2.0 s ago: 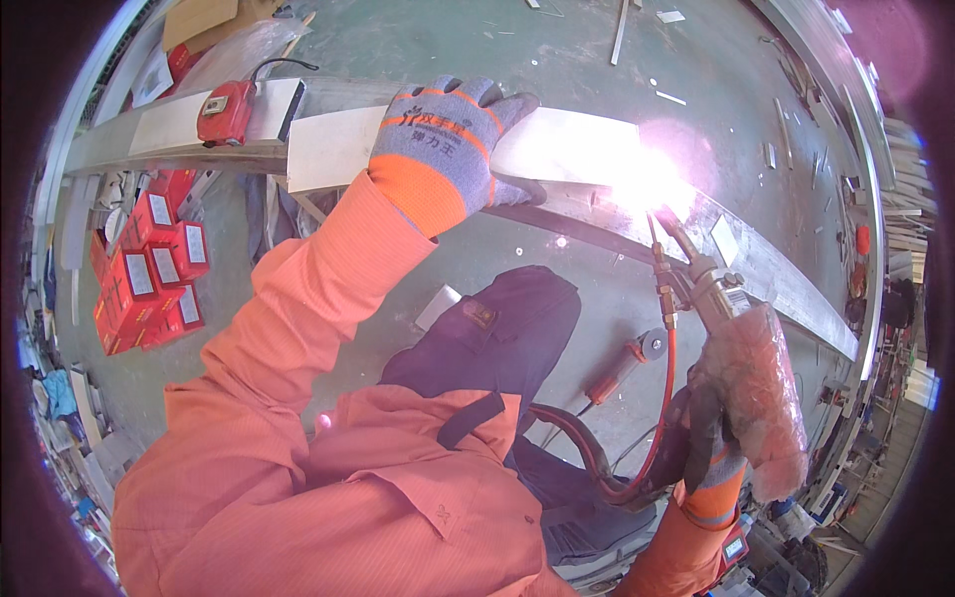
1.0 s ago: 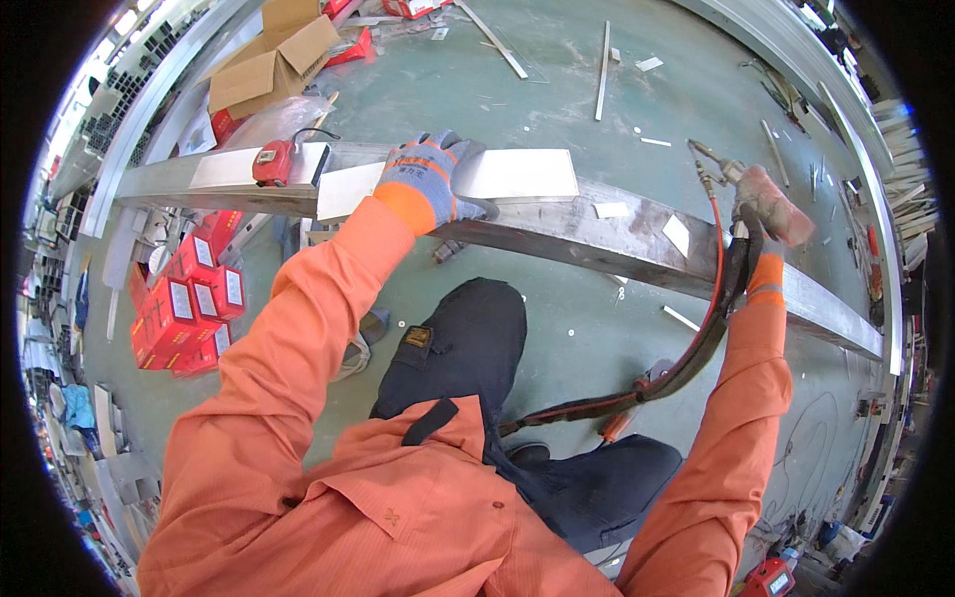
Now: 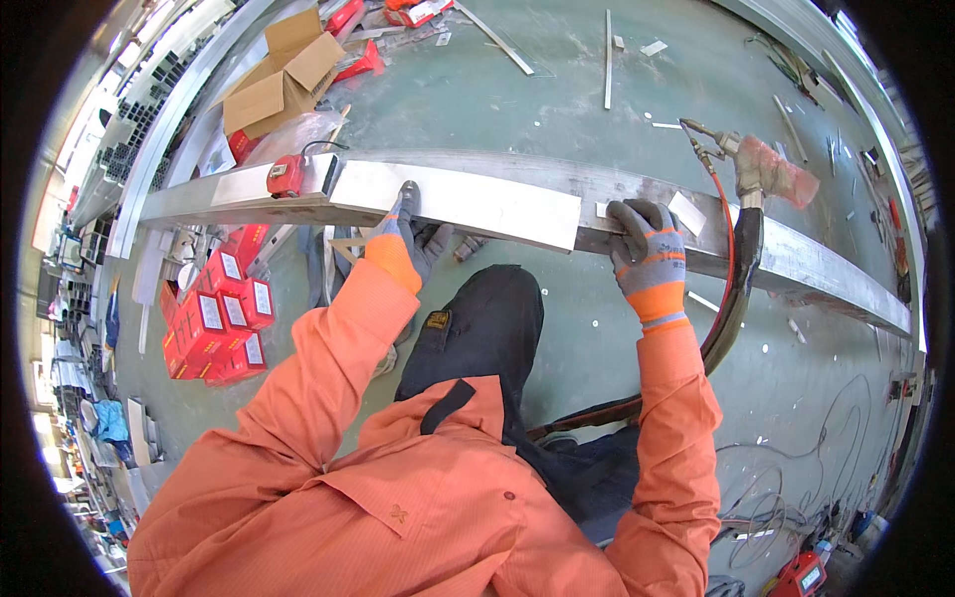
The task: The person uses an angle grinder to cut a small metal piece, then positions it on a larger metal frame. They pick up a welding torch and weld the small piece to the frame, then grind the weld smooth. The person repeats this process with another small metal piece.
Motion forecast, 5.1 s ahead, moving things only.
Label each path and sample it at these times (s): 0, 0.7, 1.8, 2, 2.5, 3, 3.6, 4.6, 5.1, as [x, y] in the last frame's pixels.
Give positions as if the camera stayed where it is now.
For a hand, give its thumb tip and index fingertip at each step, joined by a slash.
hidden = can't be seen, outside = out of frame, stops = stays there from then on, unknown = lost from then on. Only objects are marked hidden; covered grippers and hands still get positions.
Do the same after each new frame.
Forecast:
rectangular aluminium tube: [452, 200] [454, 200] [466, 188] [465, 188] [464, 186] [465, 178] [465, 178] [472, 183] [482, 187]
small rectangular metal plate: [610, 210] [631, 247] [612, 248] [619, 243] [603, 247] [608, 255] [610, 273] [624, 251] hidden
left hand: [406, 182]/[419, 196] [523, 243]/[541, 178] [546, 231]/[560, 167] [546, 232]/[560, 168] [550, 229]/[560, 168] [586, 260]/[599, 239] [565, 236]/[554, 168] [535, 231]/[541, 148] [532, 237]/[543, 159]
right hand: [618, 244]/[615, 209] [630, 257]/[631, 249] [607, 262]/[627, 247] [612, 251]/[621, 249] [596, 255]/[603, 246] [607, 278]/[605, 270] [606, 287]/[603, 282] [625, 248]/[608, 253] [627, 257]/[612, 260]

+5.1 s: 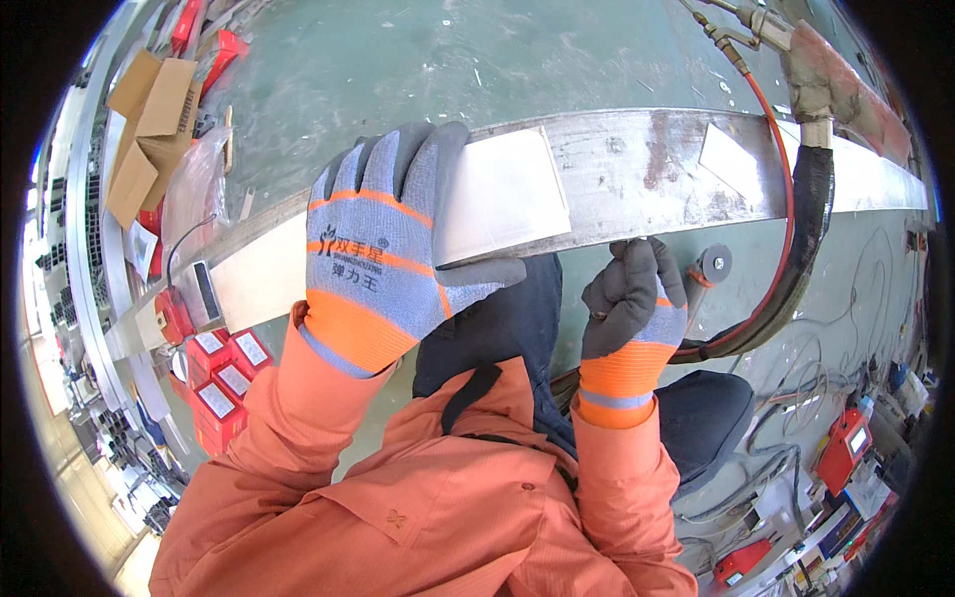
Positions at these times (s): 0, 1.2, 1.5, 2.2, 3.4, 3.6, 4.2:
rectangular aluminium tube: [380, 227] [356, 228] [356, 228] [349, 222] [377, 242] stops
small rectangular metal plate: hidden [599, 213] [580, 226] [590, 209] [627, 255] [605, 256] [608, 251]
left hand: [489, 261]/[457, 135] [482, 223]/[451, 113] [482, 219]/[450, 113] [487, 211]/[438, 101] [523, 254]/[490, 140] [524, 256]/[494, 141] [530, 257]/[502, 138]
right hand: [641, 239]/[617, 244] [589, 236]/[602, 224] [569, 236]/[581, 218] [591, 235]/[603, 214] [643, 266]/[628, 245] [622, 268]/[608, 242] [596, 278]/[605, 242]

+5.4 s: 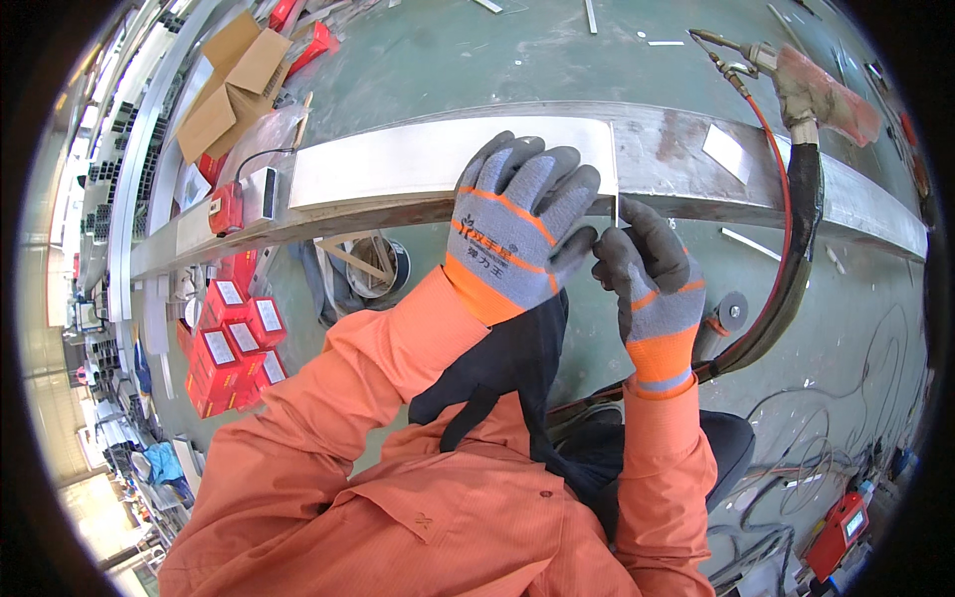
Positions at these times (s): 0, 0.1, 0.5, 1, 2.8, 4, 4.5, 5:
rectangular aluminium tube: [448, 160] [447, 160] [452, 156] [470, 157] [446, 157] stops
small rectangular metal plate: [616, 210] [617, 212] [617, 214] [604, 221] hidden [633, 227] [627, 219] [625, 219]
left hand: [576, 235]/[593, 177] [586, 252]/[600, 180] [596, 258]/[592, 183] [585, 250]/[586, 183] [606, 249]/[598, 178] stops
right hand: [608, 236]/[614, 208] [610, 241]/[618, 211] [624, 240]/[627, 207] [644, 245]/[645, 220] [625, 189]/[633, 203] [632, 190]/[634, 197] [649, 205]/[632, 198] [652, 210]/[632, 193]

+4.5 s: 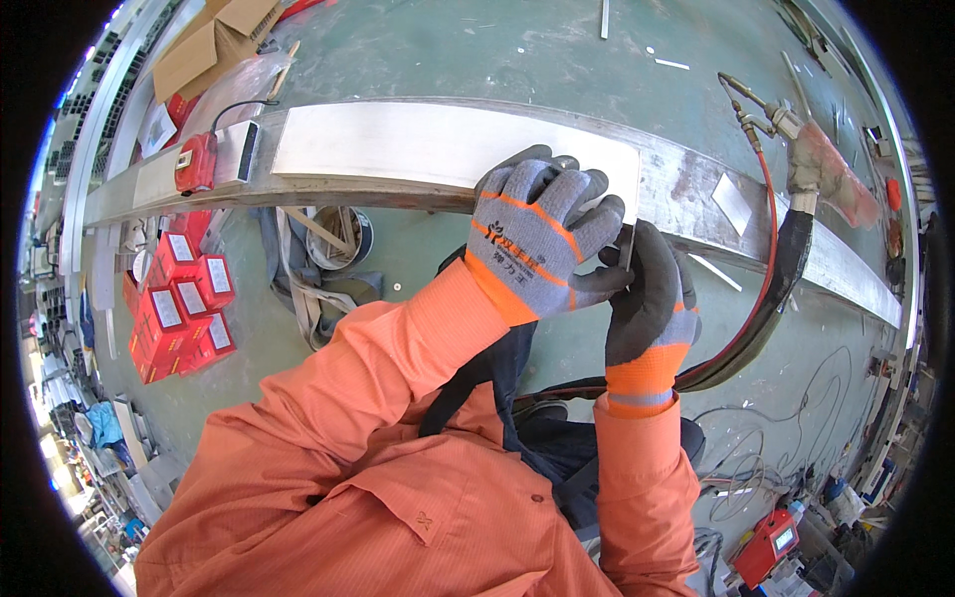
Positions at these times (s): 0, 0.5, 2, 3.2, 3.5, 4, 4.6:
welding torch wrapped in pink plastic: [813, 160] [813, 160] [884, 382] [754, 378] [755, 393] [755, 372] [756, 389]
left hand: [614, 274]/[614, 205] [611, 272]/[612, 206] [604, 272]/[607, 213] [609, 278]/[611, 212] [612, 276]/[613, 211] [615, 273]/[611, 209] [617, 279]/[616, 230]
right hand: [656, 240]/[637, 227] [659, 246]/[638, 222] [872, 388]/[862, 367] [705, 427]/[707, 422] [715, 436]/[712, 434] [701, 427]/[698, 426] [695, 429]/[691, 428]

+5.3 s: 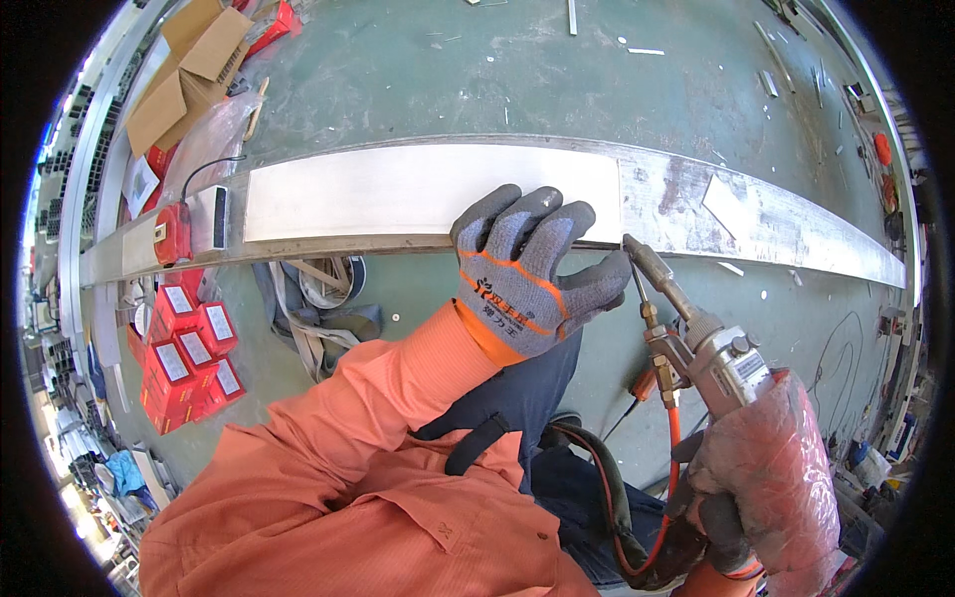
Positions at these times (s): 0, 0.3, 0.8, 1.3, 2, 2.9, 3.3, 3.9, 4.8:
welding torch wrapped in pink plastic: [754, 428] [753, 427] [757, 427] [762, 416] [776, 422] [775, 421] [775, 425] [850, 458] [862, 478]
left hand: [607, 280]/[598, 237] [604, 279]/[619, 249] [612, 297]/[624, 266] [608, 293]/[621, 263] [609, 278]/[615, 247] [612, 290]/[622, 258] [605, 287]/[617, 257] [604, 294]/[618, 258] [492, 189]/[511, 140]
right hand: [711, 445]/[707, 444] [713, 454]/[718, 432] [710, 452]/[710, 443] [693, 443]/[704, 422] [733, 444]/[739, 423] [730, 448]/[734, 425] [752, 397]/[738, 399] [889, 415]/[830, 415] [871, 459]/[836, 431]

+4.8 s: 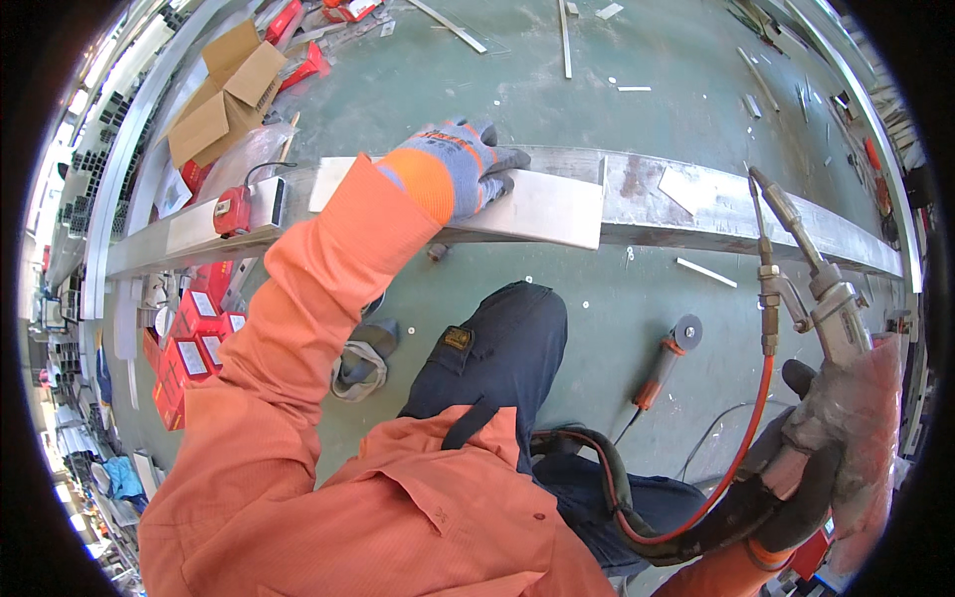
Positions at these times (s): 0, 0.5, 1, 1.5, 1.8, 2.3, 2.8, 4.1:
welding torch wrapped in pink plastic: [851, 391] [771, 339] [722, 309] [725, 299] [749, 305] [797, 340] [788, 353] [692, 300]
rectangular aluminium tube: [460, 201] [461, 200] [465, 199] [465, 198] [463, 197] [467, 196] [422, 204] [407, 34]
small rectangular metal plate: [603, 172] [603, 172] [603, 172] [603, 172] [603, 172] [605, 173] [562, 267] [503, 128]
left hand: [499, 190]/[514, 157] [513, 244]/[550, 191] [514, 240]/[555, 192] [514, 244]/[556, 192] [511, 248]/[555, 180] [443, 186]/[482, 245] [396, 173]/[413, 190] [416, 53]/outside
right hand: [847, 356]/[814, 364] [747, 366]/[752, 339] [692, 361]/[698, 322] [702, 360]/[704, 319] [724, 361]/[721, 328] [799, 358]/[795, 339] [777, 412]/[779, 363] [678, 359]/[687, 307]

